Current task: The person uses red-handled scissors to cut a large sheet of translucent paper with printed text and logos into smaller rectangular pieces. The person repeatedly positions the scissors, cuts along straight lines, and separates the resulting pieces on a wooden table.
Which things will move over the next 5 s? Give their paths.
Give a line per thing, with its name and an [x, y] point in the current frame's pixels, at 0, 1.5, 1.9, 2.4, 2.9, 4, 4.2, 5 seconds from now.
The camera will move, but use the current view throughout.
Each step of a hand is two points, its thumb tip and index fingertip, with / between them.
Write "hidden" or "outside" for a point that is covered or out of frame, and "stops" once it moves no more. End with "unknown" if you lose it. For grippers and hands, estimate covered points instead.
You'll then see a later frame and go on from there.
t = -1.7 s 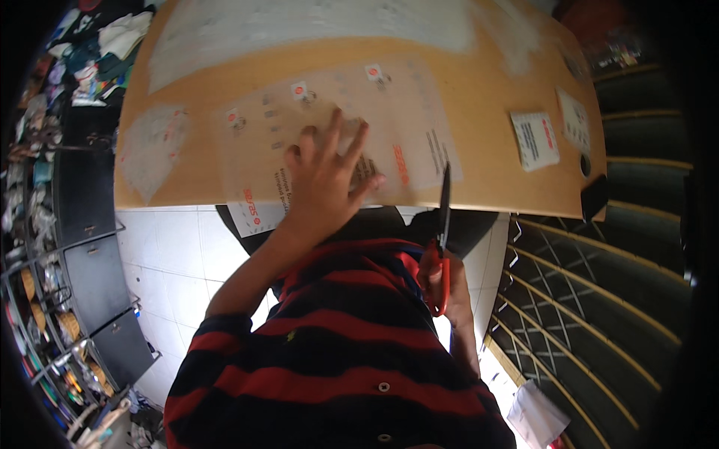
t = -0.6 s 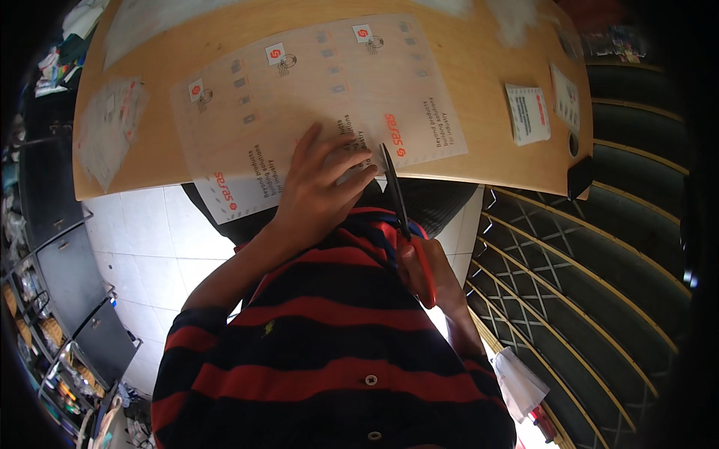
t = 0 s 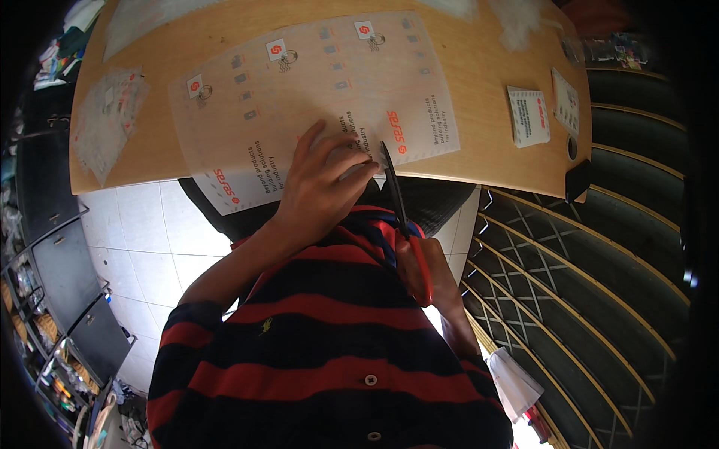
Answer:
red-handled scissors: [404, 228] [404, 208] [403, 202] [401, 191] [398, 185] [392, 174] [391, 173] [391, 160]
large translucent printed sheet: [315, 109] [324, 127] [326, 133] [323, 140] [322, 141] [312, 163] [310, 164] [297, 165]
left hand: [363, 179]/[373, 170] [370, 205]/[378, 197] [372, 212]/[380, 205] [372, 218]/[381, 210] [366, 223]/[372, 216] [367, 247]/[373, 245] [367, 250]/[375, 249] [358, 255]/[366, 251]
right hand: [406, 236]/[400, 268] [395, 214]/[400, 247] [397, 204]/[398, 244] [400, 188]/[397, 235] [399, 181]/[390, 224] [393, 169]/[384, 212] [393, 167]/[386, 214] [400, 147]/[398, 200]

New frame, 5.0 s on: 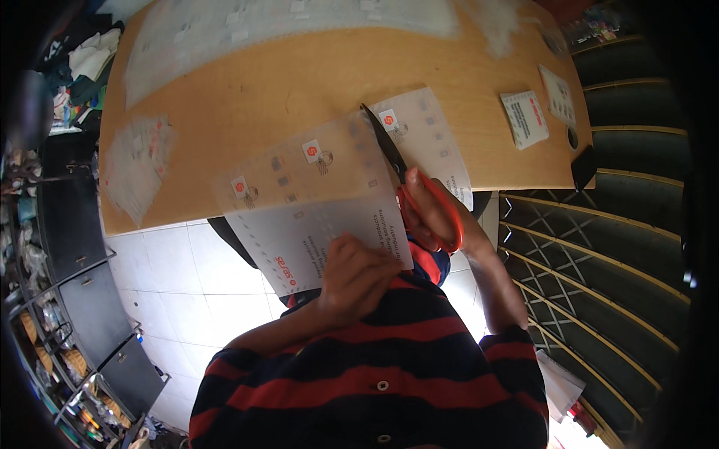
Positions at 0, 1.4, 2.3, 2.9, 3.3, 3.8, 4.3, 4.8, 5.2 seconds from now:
red-handled scissors: [407, 182] [472, 233] [447, 251] [438, 239] [440, 238] [437, 236] [431, 234] [425, 229] [425, 226]
large translucent printed sheet: [326, 196] [297, 105] stops
translucent printed paper strip: [427, 152] [436, 138] [424, 142] [415, 147] [415, 150] [410, 151] [412, 155] stops
left hand: [389, 271]/[396, 265] [420, 188]/[440, 154] [373, 180]/[398, 171] [368, 195]/[391, 182] [369, 194]/[393, 181] [369, 196]/[391, 186] [372, 202]/[391, 193] [369, 203]/[391, 195] [370, 208]/[390, 200]
right hand: [413, 168]/[418, 217] [488, 253]/[449, 258] [456, 263]/[431, 277] [450, 259]/[426, 264] [446, 253]/[431, 266] [445, 250]/[433, 270] [428, 247]/[427, 268] [413, 241]/[422, 260] [413, 238]/[425, 257]

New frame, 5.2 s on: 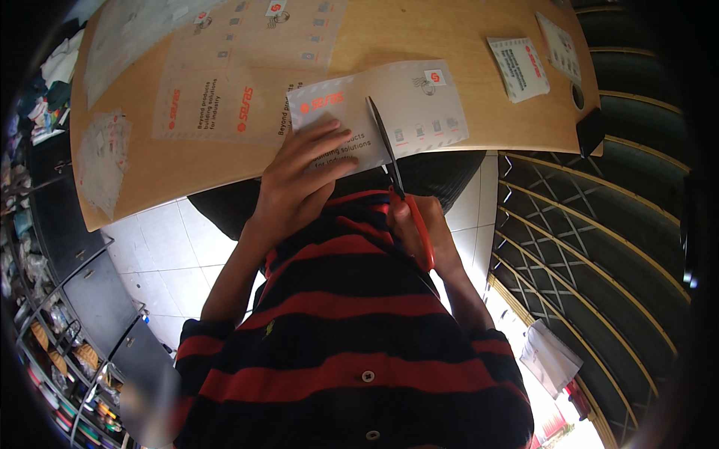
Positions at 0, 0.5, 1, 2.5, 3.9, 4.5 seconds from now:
red-handled scissors: [400, 191] [397, 184] [394, 179] [473, 180] [408, 239] [394, 214]
large translucent printed sheet: [243, 71] [243, 71] [243, 71] [243, 71] [304, 88] [311, 89]
translucent printed paper strip: [377, 116] [380, 120] [380, 125] [388, 91] hidden hidden
left hand: [331, 173]/[351, 163] [331, 179]/[352, 169] [330, 187]/[350, 176] [318, 112]/[325, 87] [329, 165]/[330, 146] [342, 170]/[346, 158]
right hand: [384, 205]/[402, 225] [382, 195]/[397, 222] [386, 182]/[387, 218] [497, 209]/[433, 209] [417, 267]/[397, 264] [392, 233]/[387, 246]

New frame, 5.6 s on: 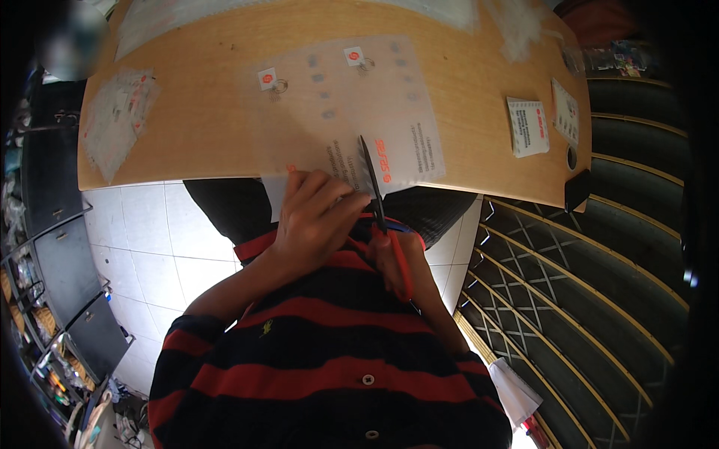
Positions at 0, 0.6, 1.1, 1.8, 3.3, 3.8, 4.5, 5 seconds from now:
red-handled scissors: [383, 224] [382, 213] [382, 204] [383, 196] [386, 183] [383, 178] [394, 127] [465, 155]
large translucent printed sheet: [343, 123] [351, 134] [351, 140] [354, 146] [341, 171] [323, 175] [304, 119] [276, 86]
left hand: [355, 209]/[365, 196] [356, 217]/[362, 210] [357, 226]/[362, 220] [358, 240]/[367, 233] [359, 266]/[372, 255] [356, 267]/[367, 258] [332, 195]/[331, 187] [366, 148]/[363, 124]
right hand: [377, 239]/[375, 259] [388, 216]/[365, 249] [383, 204]/[369, 244] [384, 196]/[371, 228] [388, 179]/[381, 222] [392, 168]/[388, 219] [408, 102]/[385, 175] [490, 161]/[426, 198]

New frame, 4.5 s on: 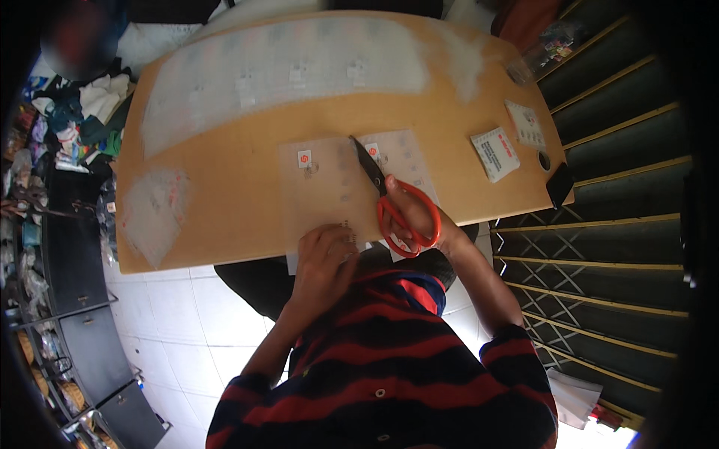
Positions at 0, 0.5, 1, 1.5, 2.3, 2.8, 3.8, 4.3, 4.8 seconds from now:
red-handled scissors: [388, 193] [443, 196] [455, 274] [430, 294] [414, 280] [416, 280] [409, 268] [401, 255] [387, 236]
large translucent printed sheet: [320, 202] [295, 180] [296, 174] stops
translucent printed paper strip: [402, 180] [402, 180] [401, 163] [387, 199] [388, 199] [386, 200] [387, 210] [385, 211] [376, 201]
left hand: [354, 258]/[352, 251] [371, 214]/[364, 196] [376, 191]/[391, 164] [362, 247]/[370, 229] [380, 242]/[383, 233] [378, 242]/[382, 233] [381, 254]/[388, 245] [377, 259]/[386, 247] [367, 260]/[375, 250]
right hand: [393, 171]/[391, 232] [460, 194]/[426, 239] [470, 285]/[436, 297] [441, 304]/[421, 316] [414, 288]/[412, 310] [415, 286]/[418, 314] [406, 276]/[418, 301] [403, 254]/[406, 293] [386, 238]/[392, 272]

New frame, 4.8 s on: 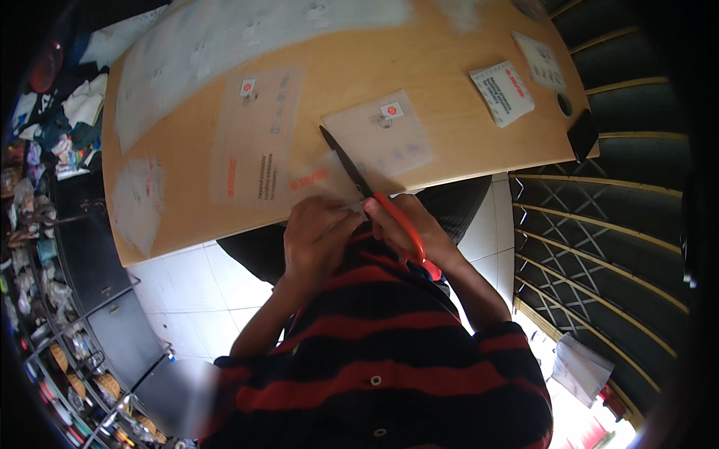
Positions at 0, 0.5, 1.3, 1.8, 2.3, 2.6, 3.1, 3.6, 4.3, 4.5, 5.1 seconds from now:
red-handled scissors: [371, 196] [409, 200] [446, 199] [411, 200] [407, 220] [431, 233] [436, 231] [448, 217] [432, 206] [466, 233] [443, 247]
large translucent printed sheet: [256, 137] [256, 137] [256, 137] [256, 137] [326, 142] [324, 165] [311, 145] [345, 123] [329, 106] [360, 109] [368, 118]
translucent printed paper strip: [354, 157] [354, 118] [251, 164] [146, 207] stops
left hand: [348, 226]/[354, 215] [361, 147]/[350, 113] [230, 174]/[209, 158] [137, 217]/[103, 213] [328, 205]/[321, 163] [288, 216]/[308, 177] [315, 149]/[312, 114] [391, 212]/[412, 167] [362, 147]/[368, 139] [402, 184]/[418, 167] [377, 189]/[402, 178]
right hand: [366, 200]/[381, 237] [412, 206]/[402, 239] [469, 225]/[426, 234] [420, 220]/[406, 237] [413, 241]/[401, 249] [441, 247]/[416, 258] [445, 250]/[419, 254] [458, 241]/[426, 239] [472, 204]/[444, 221] [480, 242]/[456, 265] [447, 264]/[431, 276]

